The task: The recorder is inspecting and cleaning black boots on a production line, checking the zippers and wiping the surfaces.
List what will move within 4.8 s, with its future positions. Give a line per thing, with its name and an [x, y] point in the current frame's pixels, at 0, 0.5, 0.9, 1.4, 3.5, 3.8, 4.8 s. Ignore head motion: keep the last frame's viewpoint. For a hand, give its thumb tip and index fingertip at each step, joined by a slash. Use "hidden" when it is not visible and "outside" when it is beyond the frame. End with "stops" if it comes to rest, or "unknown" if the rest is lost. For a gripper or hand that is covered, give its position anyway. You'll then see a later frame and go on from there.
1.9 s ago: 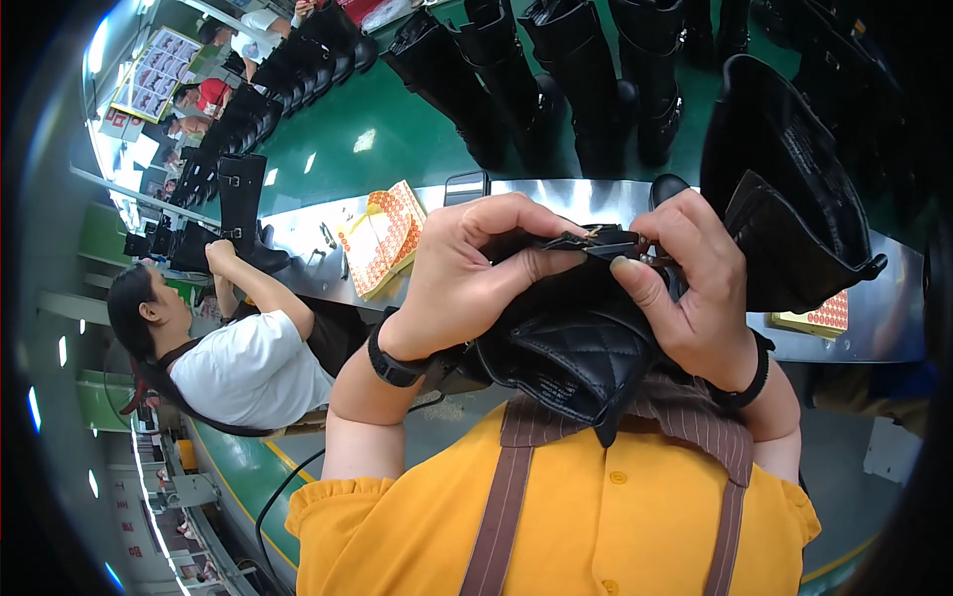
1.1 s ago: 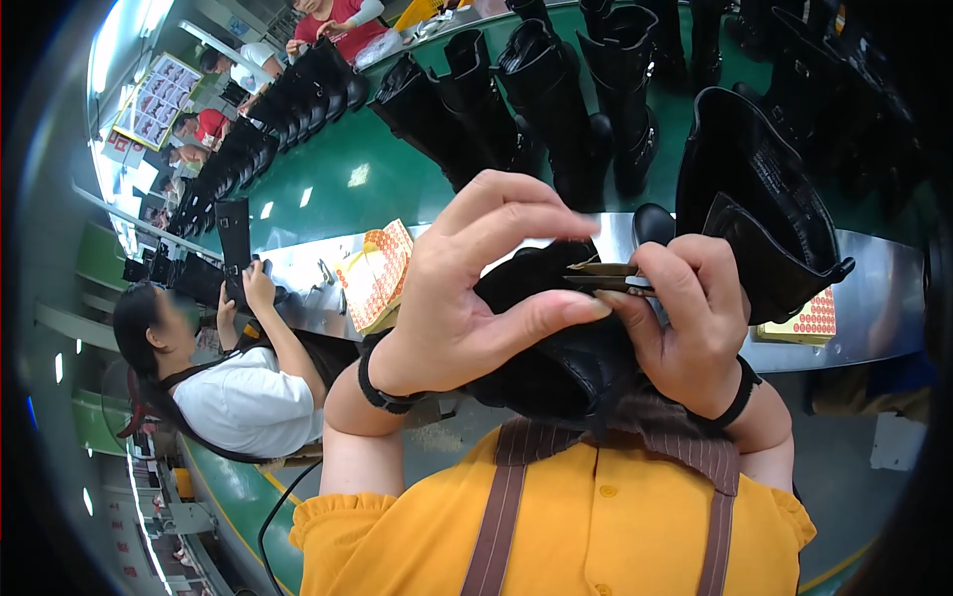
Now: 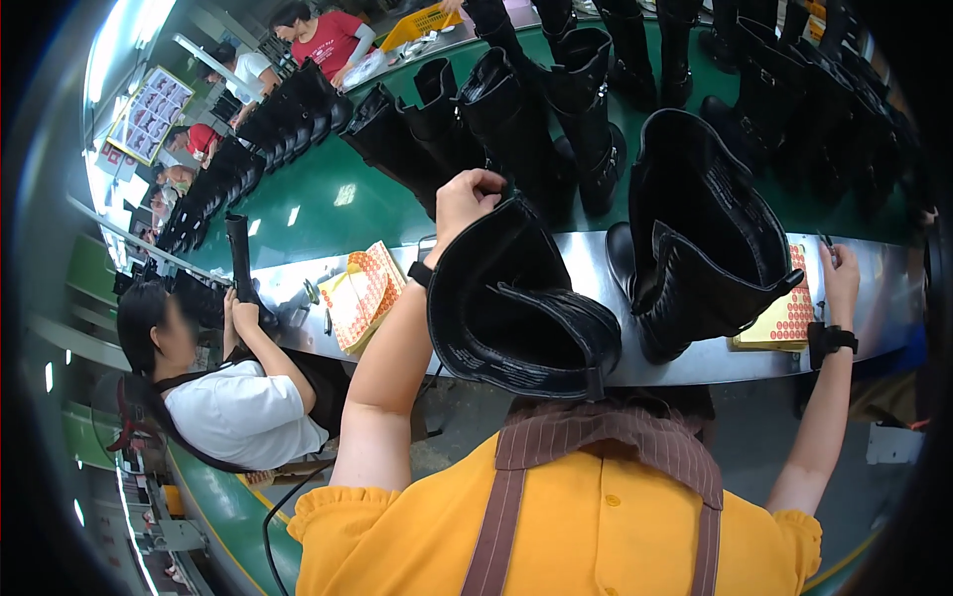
black quilted tall boot: [518, 305] [514, 298] [491, 294] [527, 282] [550, 219] [520, 233] [527, 227]
black quilted tall boot: [703, 238] [703, 238] [659, 207] [689, 174] [778, 220] [757, 231] [757, 231]
small thread snips: [829, 250] [839, 272] stops
left hand: [498, 200]/[495, 183] [481, 202]/[471, 181] [496, 206]/[493, 204] [523, 204]/[513, 177] [575, 239]/[579, 246] [493, 316]/[506, 266] [568, 338]/[561, 312]
right hand: [823, 246]/[831, 244] [683, 351]/[694, 282] [645, 317]/[669, 278] [679, 286]/[703, 239] [704, 299]/[727, 277] [723, 342]/[756, 336] [642, 245]/[636, 306]

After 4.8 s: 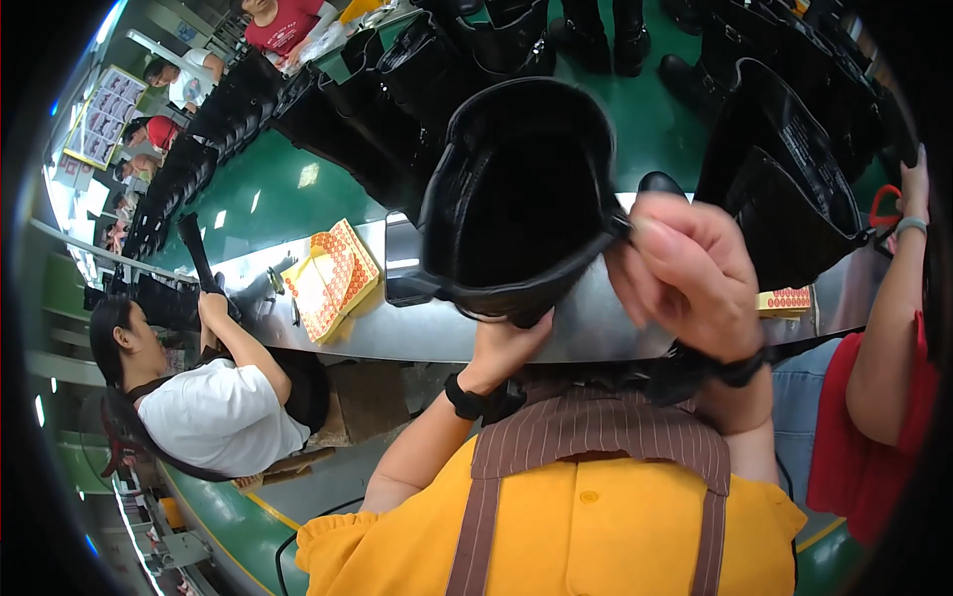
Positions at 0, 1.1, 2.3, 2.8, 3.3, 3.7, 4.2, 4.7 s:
black quilted tall boot: [514, 201] [510, 184] [505, 179] [472, 213] [475, 233] [503, 273] [679, 328] [728, 251]
black quilted tall boot: [774, 186] [777, 215] [754, 213] [760, 267] [774, 266] [583, 314] [753, 305] [848, 259]
left hand: [552, 315]/[544, 287] [551, 291]/[520, 276] [599, 359]/[571, 350] [577, 290]/[563, 256] [574, 290]/[575, 254] [596, 268]/[601, 250] [595, 263]/[574, 198] [575, 229]/[620, 224]
right hand: [656, 230]/[644, 295] [685, 301]/[700, 275] [676, 327]/[697, 268] [684, 310]/[685, 277] [709, 307]/[683, 281] [658, 321]/[678, 231] [729, 219]/[691, 199] [742, 240]/[698, 223]

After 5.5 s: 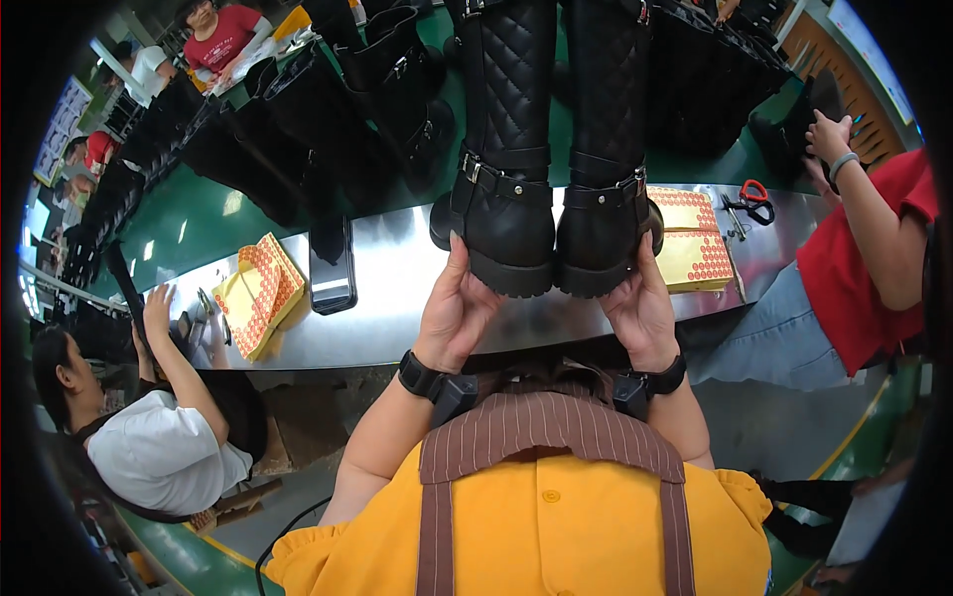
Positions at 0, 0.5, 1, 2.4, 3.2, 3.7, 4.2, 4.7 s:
black quilted tall boot: [503, 149] [497, 127] [501, 149] [476, 49] [487, 78] [469, 60] [488, 80] [677, 224]
black quilted tall boot: [606, 149] [609, 138] [603, 162] [521, 157] [519, 183] [496, 176] [492, 223] [586, 202]
black buckled tall boot: [320, 127] [320, 127] [320, 127] [320, 127] [320, 127] [320, 127] [325, 87] [386, 57]
black buckled tall boot: [399, 97] [399, 97] [399, 97] [399, 97] [399, 97] [399, 97] [382, 93] [437, 68]
left hand: [448, 237]/[490, 222] [454, 255]/[483, 235] [469, 251]/[513, 225] [437, 221]/[393, 146] [527, 200]/[494, 132] [512, 185]/[452, 124] [391, 124]/[359, 120] [473, 73]/[451, 67]
right hand: [650, 237]/[614, 222] [646, 259]/[621, 245] [577, 286]/[616, 221] [577, 98]/[586, 69] [586, 172]/[579, 91] [546, 160]/[586, 112] [570, 249]/[580, 229] [525, 279]/[544, 241]

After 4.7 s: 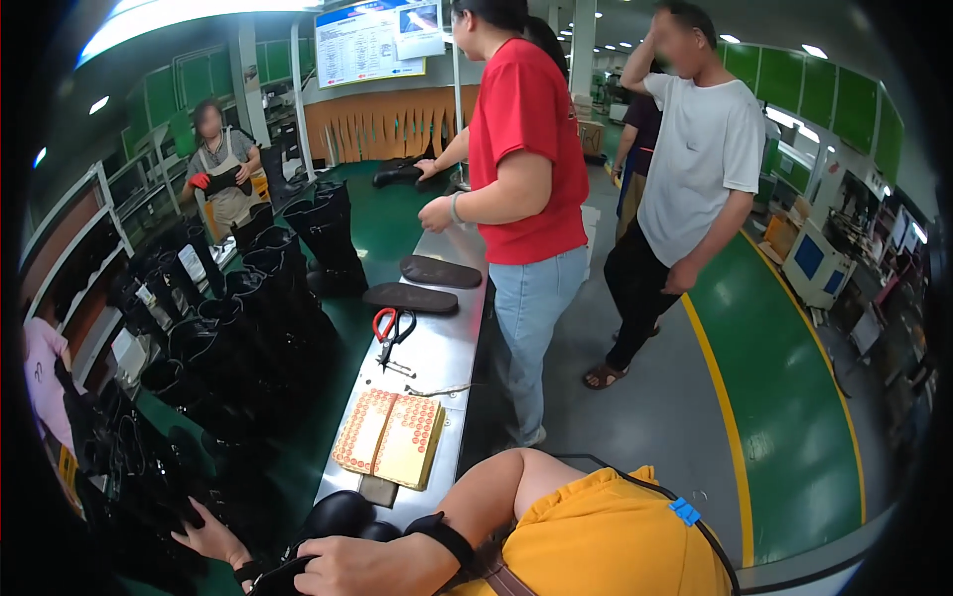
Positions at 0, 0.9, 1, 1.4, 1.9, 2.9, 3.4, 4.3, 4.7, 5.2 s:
black quilted tall boot: [335, 521] [305, 571] [317, 583] [298, 581] [295, 570] [156, 575] [121, 550] hidden hidden hidden
black quilted tall boot: [305, 566] outside outside outside outside [210, 575] [151, 543] [116, 518] hidden hidden
black buckled tall boot: [154, 547] [157, 451] [161, 462] [180, 504] [182, 527] stops
black buckled tall boot: [174, 525] [177, 431] [175, 446] [182, 485] stops
black buckled tall boot: [99, 507] [99, 507] [99, 507] [99, 507] [99, 507] [172, 570] [177, 566] [190, 559] [176, 565] [181, 571]
black quilted tall boot: [121, 524] [121, 524] [121, 524] [121, 524] [121, 524] [121, 524] [121, 524] [121, 524] [121, 524] [97, 498]
left hand: [189, 499]/[177, 506] [214, 463]/[207, 462] [222, 466]/[210, 466] [247, 528]/[245, 526] [156, 547]/[133, 564] [224, 584]/[217, 592] [244, 586]/outside outside outside [266, 595]/outside
right hand: outside [347, 589]/[336, 587] [361, 586]/[342, 585] [364, 559]/[332, 559] [338, 566]/[324, 548] [193, 438]/[165, 401] unknown

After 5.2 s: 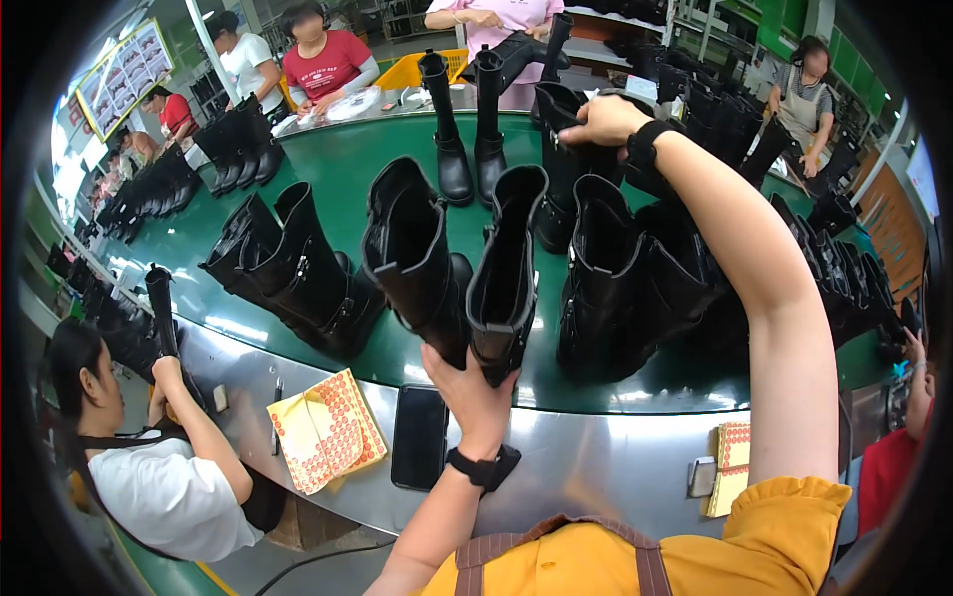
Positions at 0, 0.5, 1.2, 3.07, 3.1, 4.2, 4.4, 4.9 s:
black buckled tall boot: [414, 261] [427, 235] [479, 489] stops
black buckled tall boot: [503, 276] [490, 251] [536, 424] stops
black quilted tall boot: [558, 161] outside [713, 566] [539, 556] [537, 555] [480, 412] [498, 405] [508, 418]
black quilted tall boot: [608, 156] [664, 36] outside [743, 447] [743, 446] [751, 487] stops
left hand: [512, 373]/[475, 335] [496, 348]/[461, 325] outside/[572, 524] outside outside [567, 532]/[558, 515] [561, 524]/[552, 506] [559, 520]/[547, 490]
right hand: [565, 140]/[582, 125] outside outside [660, 513]/[676, 496] [659, 513]/[675, 496] [579, 506]/[582, 503] [580, 509]/[580, 520] [611, 534]/[604, 554]

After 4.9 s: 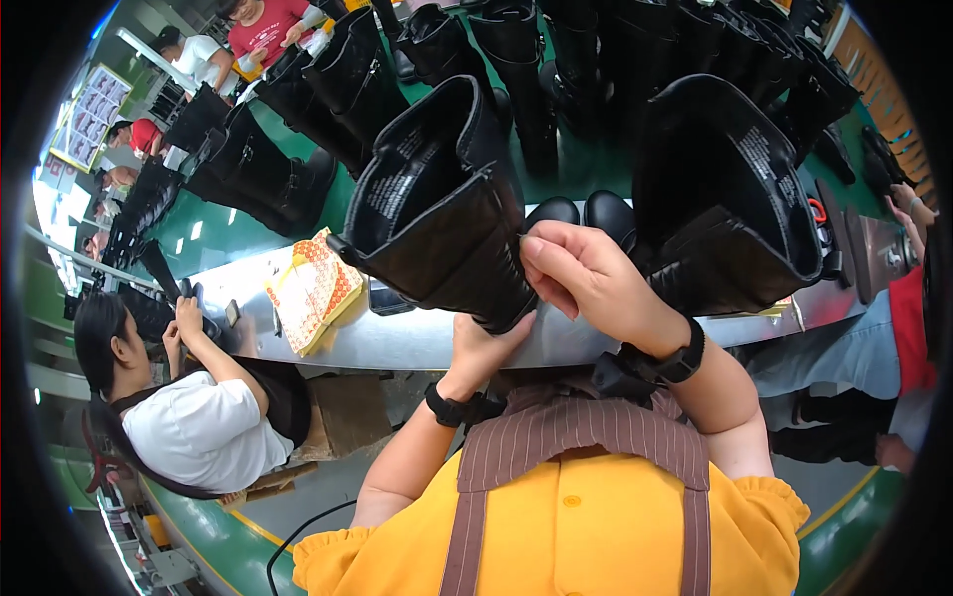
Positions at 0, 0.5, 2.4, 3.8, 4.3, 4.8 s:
black quilted tall boot: [447, 209] [474, 206] [449, 195] [449, 195] [475, 230] [493, 240]
black quilted tall boot: [715, 201] [715, 201] [730, 232] [714, 218] [740, 253] [730, 258]
left hand: [527, 314]/[508, 283] [439, 203]/[443, 153] [629, 312]/[598, 292] [521, 332]/[468, 275] [542, 285]/[549, 256] [555, 302]/[567, 278]
right hand: [526, 243]/[538, 286] [519, 259]/[524, 282] [776, 280]/[833, 264] [647, 339]/[656, 279] [703, 300]/[671, 282] [695, 307]/[656, 284]

